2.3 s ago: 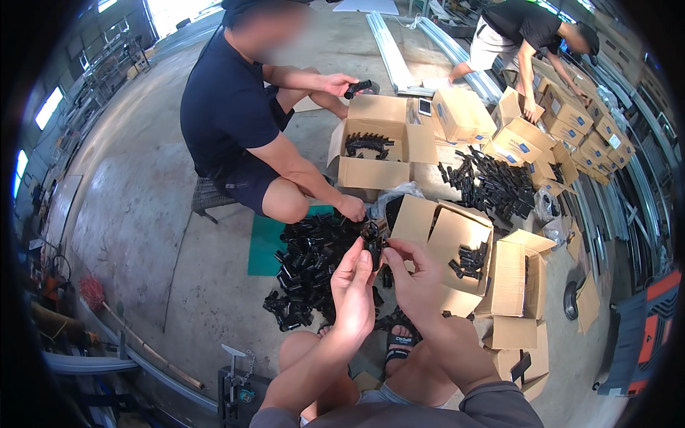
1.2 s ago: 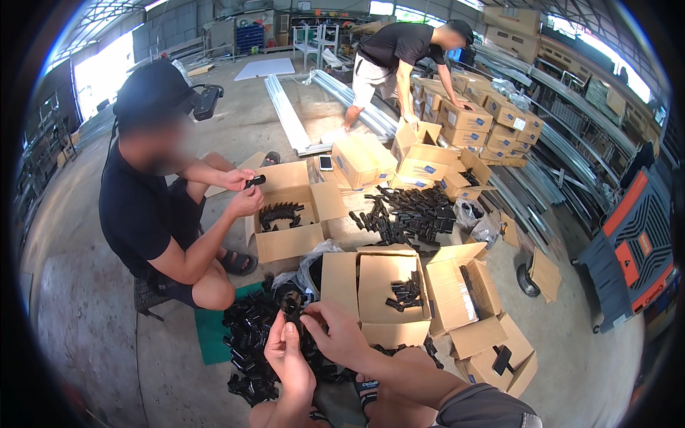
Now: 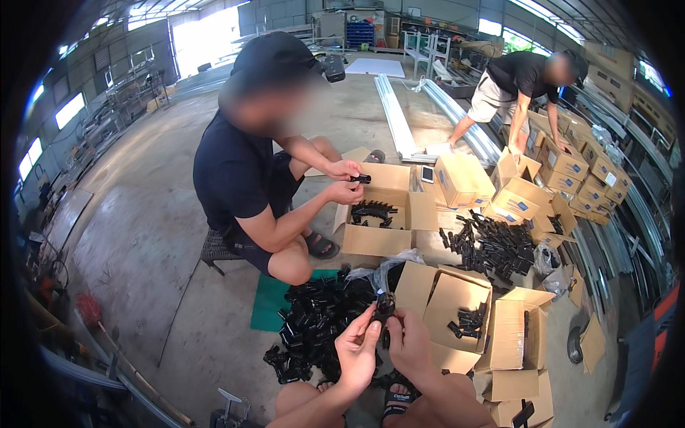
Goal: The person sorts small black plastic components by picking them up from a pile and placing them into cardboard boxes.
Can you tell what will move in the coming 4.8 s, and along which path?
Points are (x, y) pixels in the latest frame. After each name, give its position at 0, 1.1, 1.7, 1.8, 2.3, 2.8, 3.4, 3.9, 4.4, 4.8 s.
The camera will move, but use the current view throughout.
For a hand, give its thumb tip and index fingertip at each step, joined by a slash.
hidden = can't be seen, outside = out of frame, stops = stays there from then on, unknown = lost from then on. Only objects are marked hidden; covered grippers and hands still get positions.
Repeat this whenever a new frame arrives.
black pipe joint connector: (383, 310) (384, 308) (379, 311) (378, 309) (369, 319) (405, 332) hidden hidden hidden hidden
black pipe joint connector: (455, 330) (455, 330) (455, 330) (455, 330) (455, 330) (455, 330) (455, 330) (448, 323) (454, 327) (409, 342)
left hand: (377, 323)/(373, 306) (375, 324)/(373, 307) (371, 320)/(373, 306) (365, 316)/(376, 304) (360, 317)/(373, 310) (400, 343)/(394, 316) (388, 341)/(395, 338) (387, 343)/(392, 339) (397, 344)/(400, 340) (401, 345)/(401, 341)
right hand: (390, 321)/(391, 316) (389, 321)/(392, 322) (397, 318)/(395, 328) (408, 310)/(400, 325) (378, 325)/(384, 313) (416, 308)/(412, 313) (459, 362)/(464, 361) (447, 332)/(451, 326) (454, 335)/(458, 331) (425, 340)/(416, 328)

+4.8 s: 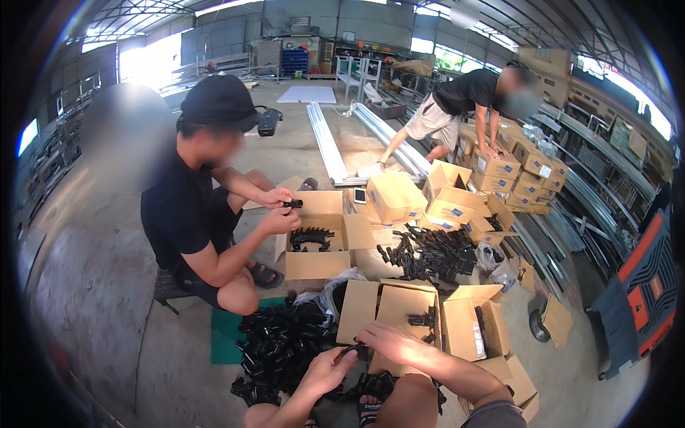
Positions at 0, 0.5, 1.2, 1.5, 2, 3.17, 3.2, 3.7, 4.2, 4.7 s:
black pipe joint connector: (358, 350) (314, 334) (303, 323) (308, 325) (307, 327) (309, 324) (310, 324) (308, 326) (281, 315) (276, 304)
left hand: (353, 355)/(354, 352) (323, 343)/(318, 319) (318, 339)/(292, 308) (325, 342)/(300, 309) (324, 347)/(307, 314) (337, 357)/(324, 323) (338, 356)/(324, 322) (337, 361)/(324, 329) (303, 328)/(287, 312) (292, 331)/(277, 318)
right hand: (377, 348)/(365, 338) (356, 302)/(351, 282) (331, 342)/(330, 327) (333, 340)/(330, 328) (329, 348)/(329, 336) (339, 350)/(335, 326) (339, 350)/(335, 326) (340, 350)/(334, 329) (358, 365)/(348, 352) (358, 307)/(366, 294)

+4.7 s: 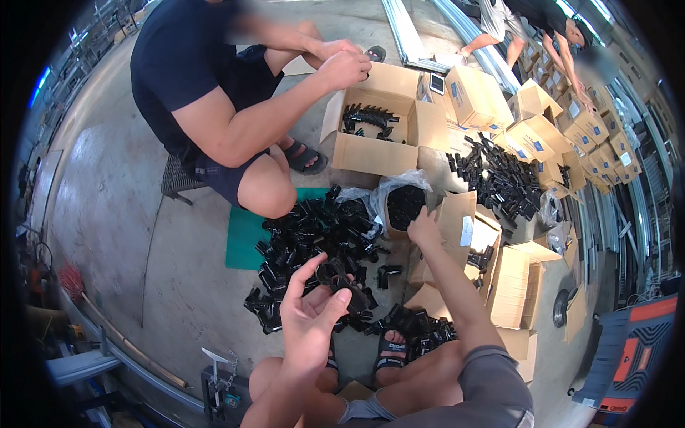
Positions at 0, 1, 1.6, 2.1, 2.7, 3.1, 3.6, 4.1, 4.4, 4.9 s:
black pipe joint connector: (340, 282) (348, 282) (389, 300) (395, 304) (404, 290) (394, 293) (388, 286) (377, 304) (361, 303) (327, 282)
left hand: (347, 291)/(323, 257) (352, 294)/(329, 257) (387, 320)/(373, 260) (398, 326)/(388, 271) (401, 308)/(404, 272) (380, 297)/(397, 288) (384, 305)/(381, 278) (371, 309)/(370, 290) (351, 309)/(362, 296) (317, 282)/(330, 273)
right hand: (414, 222)/(427, 208) (393, 204)/(394, 198) (421, 312)/(414, 298) (415, 307)/(414, 296) (404, 304)/(401, 291) (400, 302)/(392, 293) (393, 290)/(393, 270) (387, 298)/(383, 280) (381, 234)/(368, 237) (362, 210)/(363, 210)

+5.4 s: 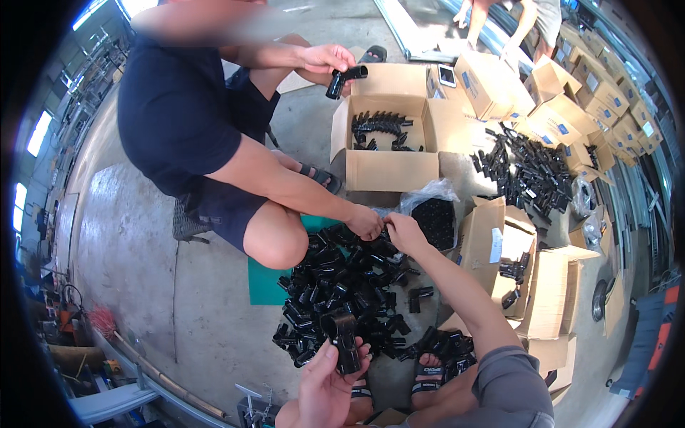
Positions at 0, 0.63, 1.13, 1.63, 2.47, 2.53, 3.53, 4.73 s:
black pipe joint connector: (342, 339) (380, 354) (406, 360) (415, 354) (410, 352) (410, 352) (415, 348) hidden
left hand: (331, 350)/(350, 337) (369, 369)/(377, 335) (401, 377)/(392, 343) (412, 375)/(401, 346) (404, 370)/(394, 342) (404, 369)/(395, 342) (408, 367)/(402, 340) (429, 400)/(430, 366)
right hand: (388, 224)/(388, 221) (413, 371)/(411, 357) (427, 366)/(426, 354) (436, 363)/(435, 352) (426, 371)/(428, 367) (426, 371)/(429, 366) (439, 358)/(434, 356) (482, 336)/(494, 328)

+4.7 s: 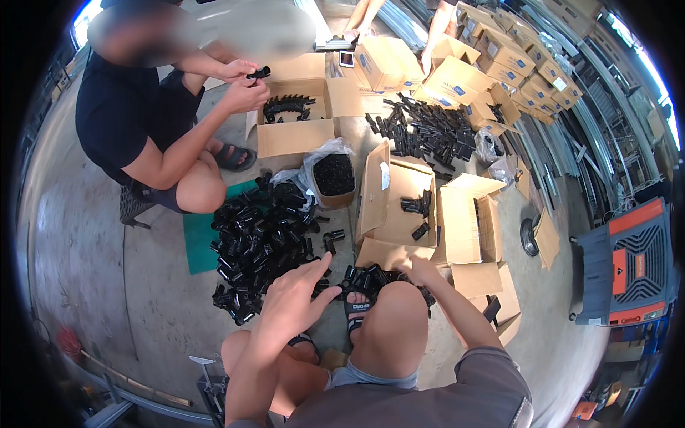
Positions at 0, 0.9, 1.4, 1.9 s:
black pipe joint connector: (421, 231) (428, 219) (432, 212) (318, 289)
left hand: (335, 290)/(326, 255) (335, 301)/(335, 266) (344, 293)/(341, 255) (342, 275)/(330, 251)
right hand: (400, 267)/(411, 260) (424, 220)/(425, 218) (433, 225)/(439, 220) (362, 257)/(344, 244)

